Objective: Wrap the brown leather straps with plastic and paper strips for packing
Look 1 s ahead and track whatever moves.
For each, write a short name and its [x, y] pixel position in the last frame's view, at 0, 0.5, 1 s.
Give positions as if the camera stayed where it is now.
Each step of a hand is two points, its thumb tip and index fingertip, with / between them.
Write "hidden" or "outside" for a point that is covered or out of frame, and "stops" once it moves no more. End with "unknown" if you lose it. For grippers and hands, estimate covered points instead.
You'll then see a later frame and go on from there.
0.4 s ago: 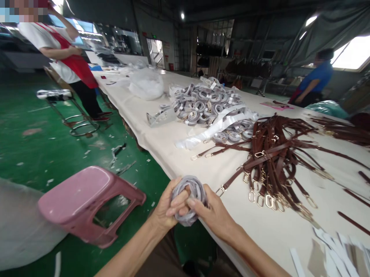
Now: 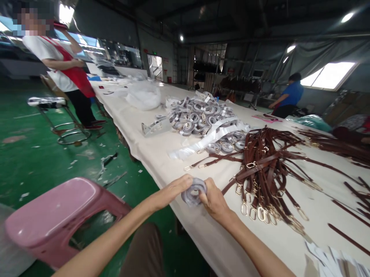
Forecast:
left hand: [193, 181]/[198, 186] [196, 201]/[202, 187] [198, 198]/[201, 189]
right hand: [199, 190]/[200, 190] [204, 197]/[198, 188] [205, 198]/[199, 189]

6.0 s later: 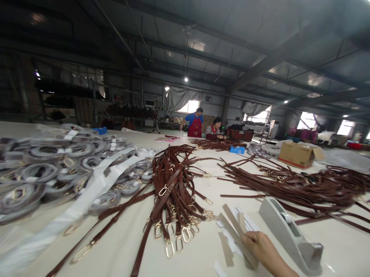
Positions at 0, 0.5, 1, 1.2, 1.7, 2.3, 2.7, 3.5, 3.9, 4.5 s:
white and tan paper strip: [234, 223] [234, 213] outside outside outside outside outside outside outside outside
right hand: [243, 236]/[252, 248] [241, 224]/[247, 237] outside outside outside outside outside outside outside outside

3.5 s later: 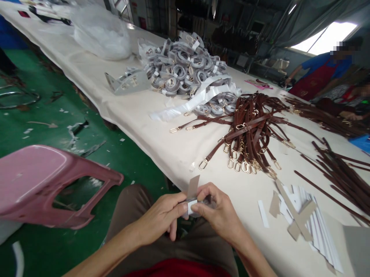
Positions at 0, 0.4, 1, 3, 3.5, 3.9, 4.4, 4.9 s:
plastic-wrapped leather strap: [199, 205] [198, 206] [180, 209] hidden hidden hidden [232, 213] [225, 211]
white and tan paper strip: [193, 196] [200, 210] [188, 224] hidden hidden hidden [231, 217] [224, 215]
small piece of clear tape: hidden hidden hidden outside outside outside [240, 227] [226, 220]
left hand: [191, 204]/[188, 215] [193, 207]/[191, 217] [187, 198]/[188, 207] unknown
right hand: [193, 207]/[199, 205] [193, 206]/[194, 205] [198, 210]/[184, 200] outside outside outside [245, 234]/[242, 242] [232, 223]/[228, 232]

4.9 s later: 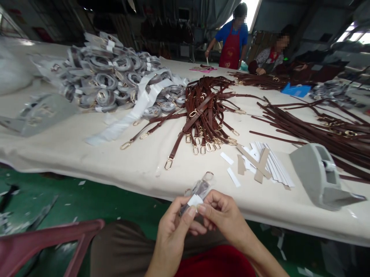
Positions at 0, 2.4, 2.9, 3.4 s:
plastic-wrapped leather strap: [195, 197] hidden [71, 26] hidden

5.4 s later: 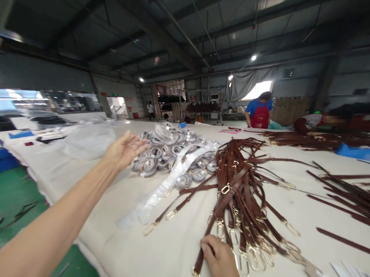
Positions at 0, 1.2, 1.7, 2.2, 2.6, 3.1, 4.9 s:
brown leather strap with gold clasps: [213, 219] [206, 213] [207, 242] [208, 265] [208, 267] [212, 258] [218, 236]
left hand: [136, 136]/[137, 141] [206, 219]/[197, 231] outside outside outside outside unknown
right hand: [204, 245]/[199, 251] [211, 231]/[206, 241] [206, 246]/[209, 264] [211, 254]/[214, 262] outside outside [207, 250]/[203, 265]

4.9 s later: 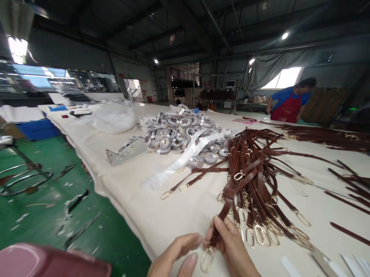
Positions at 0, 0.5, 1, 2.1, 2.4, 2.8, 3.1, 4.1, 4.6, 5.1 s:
brown leather strap with gold clasps: [225, 208] [229, 197] [226, 198] [223, 199] [223, 197] [222, 194] [222, 195] [221, 195] [223, 198] [183, 234]
long translucent plastic sleeve: hidden hidden hidden hidden [168, 172] [176, 165] [178, 164] hidden hidden hidden
right hand: [216, 217]/[210, 228] [223, 205]/[218, 211] [221, 208]/[215, 215] [219, 209]/[213, 218] [219, 209]/[212, 217] [217, 207]/[211, 217] [217, 207]/[210, 217] [217, 209]/[211, 217] [219, 209]/[212, 217] outside/[136, 275]

